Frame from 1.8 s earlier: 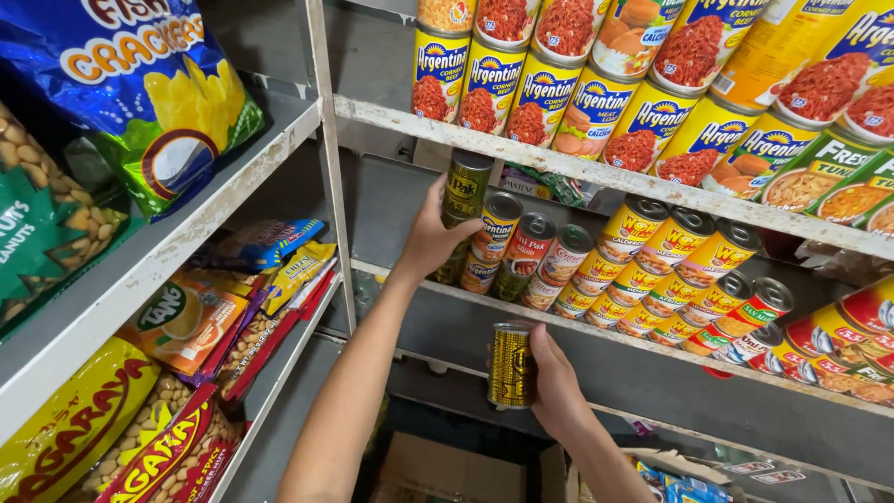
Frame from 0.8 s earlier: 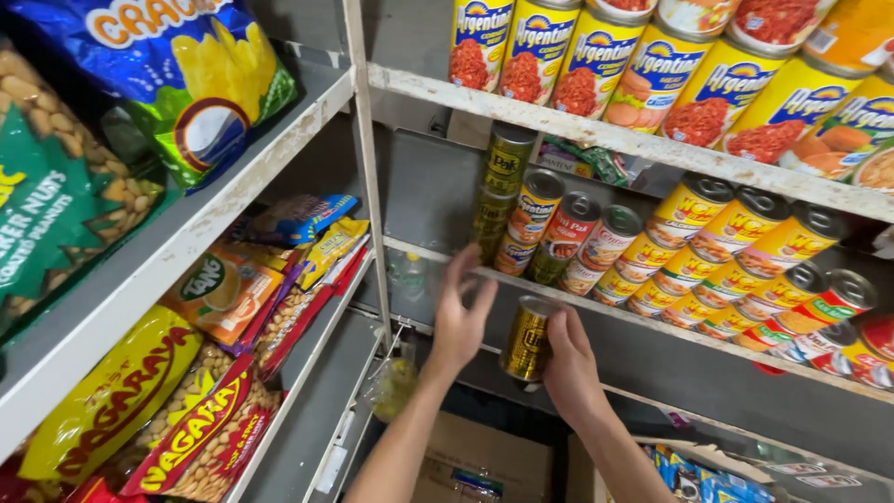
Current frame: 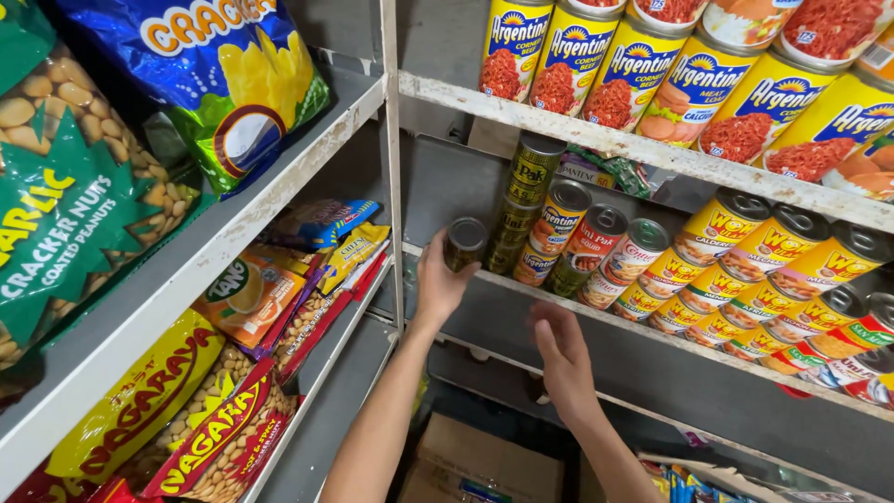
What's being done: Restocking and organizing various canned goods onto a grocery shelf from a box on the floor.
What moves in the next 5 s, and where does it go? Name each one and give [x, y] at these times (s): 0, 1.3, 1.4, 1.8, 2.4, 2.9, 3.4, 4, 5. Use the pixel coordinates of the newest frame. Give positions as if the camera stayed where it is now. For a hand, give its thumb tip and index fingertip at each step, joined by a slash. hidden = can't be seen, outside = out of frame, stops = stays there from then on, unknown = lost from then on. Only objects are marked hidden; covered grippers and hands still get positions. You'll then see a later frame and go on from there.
left hand: [477, 265]/[448, 227] [467, 258]/[453, 212] [467, 260]/[451, 216] [475, 347]/[445, 314] outside outside outside outside outside
right hand: [542, 324]/[535, 310] [566, 363]/[553, 354] [573, 368]/[560, 358] [569, 392]/[554, 381] outside outside outside outside outside

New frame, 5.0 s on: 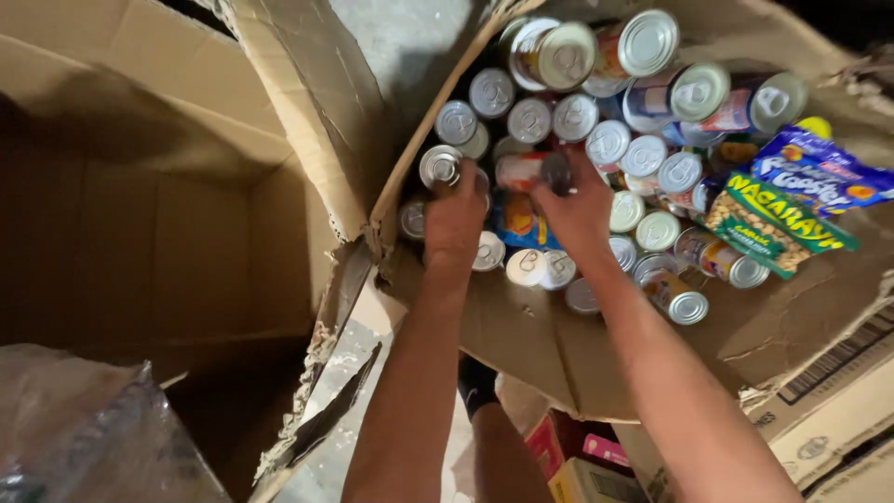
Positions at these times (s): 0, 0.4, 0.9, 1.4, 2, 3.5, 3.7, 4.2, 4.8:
red and white Phil Pak can: [531, 172] [604, 230] outside outside hidden hidden hidden hidden hidden
yellow Argentina can: [472, 184] [509, 215] [581, 500] outside hidden hidden hidden hidden hidden
left hand: [468, 196]/[469, 180] [515, 240]/[479, 191] [613, 463]/[570, 354] outside unknown
right hand: [535, 182]/[560, 155] [656, 229]/[630, 210] outside unknown

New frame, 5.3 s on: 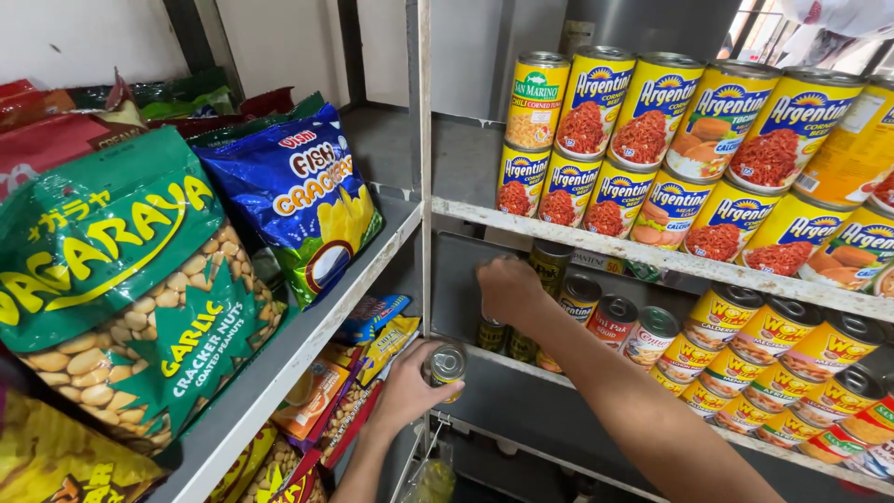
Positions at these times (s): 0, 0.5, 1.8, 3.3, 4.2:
yellow Argentina can: [446, 370] [444, 369] [444, 375] [456, 358] [457, 318]
left hand: [460, 384]/[446, 346] [460, 386]/[443, 347] [459, 390]/[442, 352] [474, 383]/[452, 347] [468, 334]/[446, 299]
right hand: [491, 293]/[488, 281] [488, 291]/[492, 269] [489, 295]/[493, 274] [468, 415]/[473, 378] outside/[524, 483]

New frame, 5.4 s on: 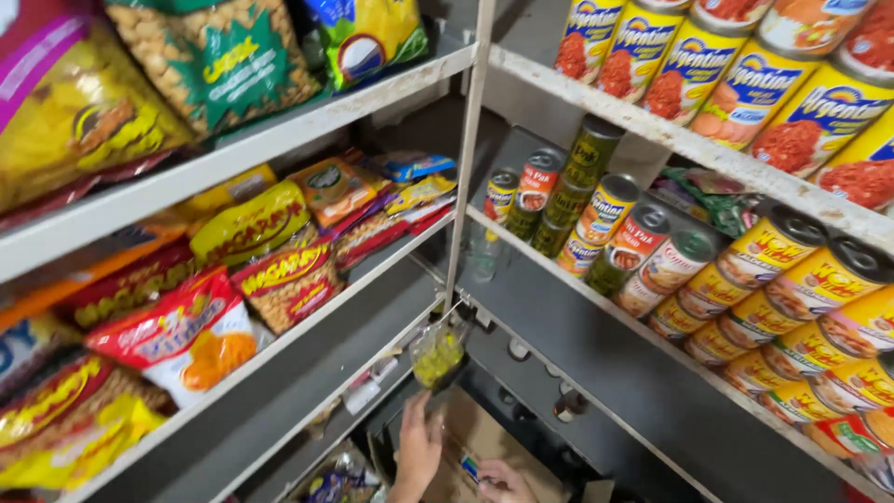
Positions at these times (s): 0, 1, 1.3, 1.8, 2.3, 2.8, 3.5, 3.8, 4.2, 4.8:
left hand: [438, 418]/[425, 391] outside outside outside outside outside outside outside outside [503, 473]/[520, 470]
right hand: [481, 486]/[480, 463] outside outside outside outside outside outside outside outside outside/[561, 486]

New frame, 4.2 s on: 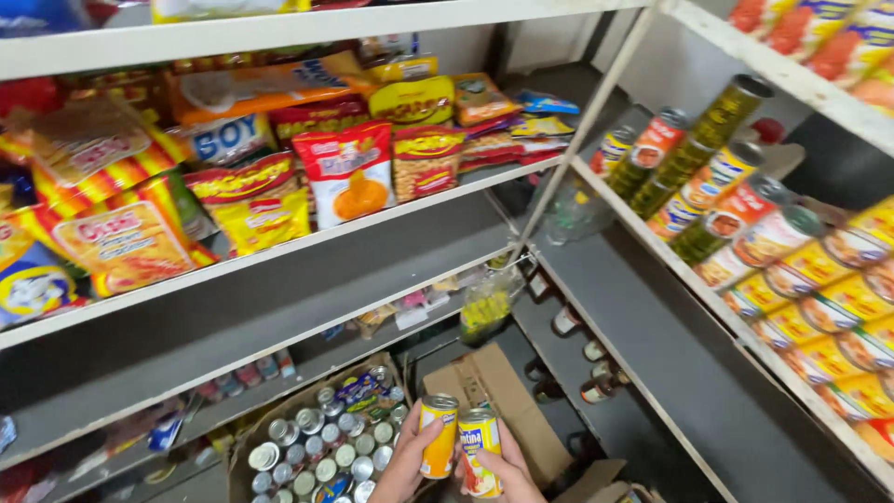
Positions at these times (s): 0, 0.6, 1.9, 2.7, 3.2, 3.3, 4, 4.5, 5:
yellow Argentina corned beef can: [437, 436] [573, 414] [558, 238] [643, 81] [645, 89] [645, 92] [640, 99] stops
yellow Argentina corned beef can: [481, 451] [610, 433] [584, 277] [607, 324] [604, 327] [602, 329] [595, 331] [622, 293] [759, 223]
left hand: [437, 420]/[441, 401] [556, 376]/[569, 382] [572, 239]/[566, 227] [647, 95]/[650, 55] [647, 107]/[651, 68] [644, 119]/[649, 75] [624, 139]/[630, 85] [629, 186]/[632, 149] [742, 242]/[761, 191]
right hand: [479, 454]/[473, 419] [624, 427]/[603, 406] [606, 271]/[588, 263] [629, 312]/[618, 308] [627, 316]/[618, 312] [625, 317]/[616, 315] [616, 321]/[605, 317] [626, 294]/[643, 287] [753, 252]/[785, 235]

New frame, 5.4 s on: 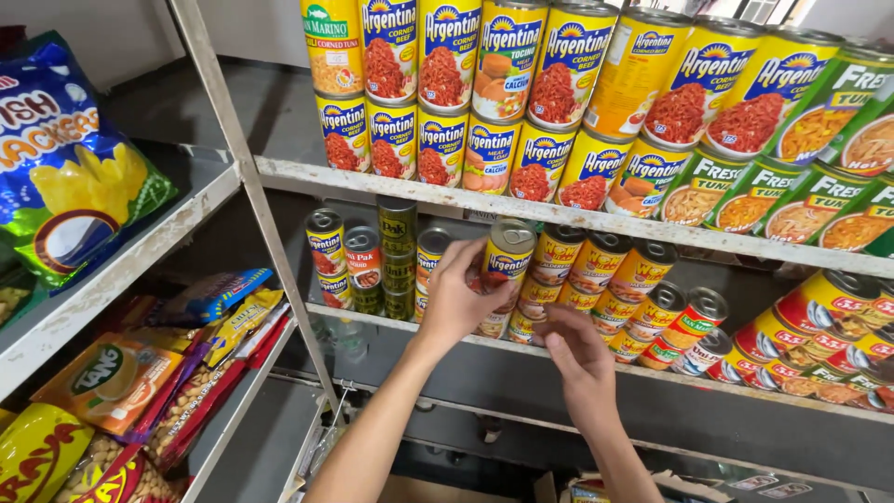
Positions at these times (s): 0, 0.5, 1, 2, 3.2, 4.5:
yellow Argentina corned beef can: [506, 258] [519, 243] [519, 243] [526, 244] hidden hidden
left hand: [511, 284]/[490, 237] [527, 253]/[505, 214] [528, 256]/[505, 214] [500, 327]/[474, 292] outside outside
right hand: [550, 336]/[549, 311] [568, 362]/[562, 345] [562, 372]/[555, 357] [542, 408]/[532, 391] outside outside

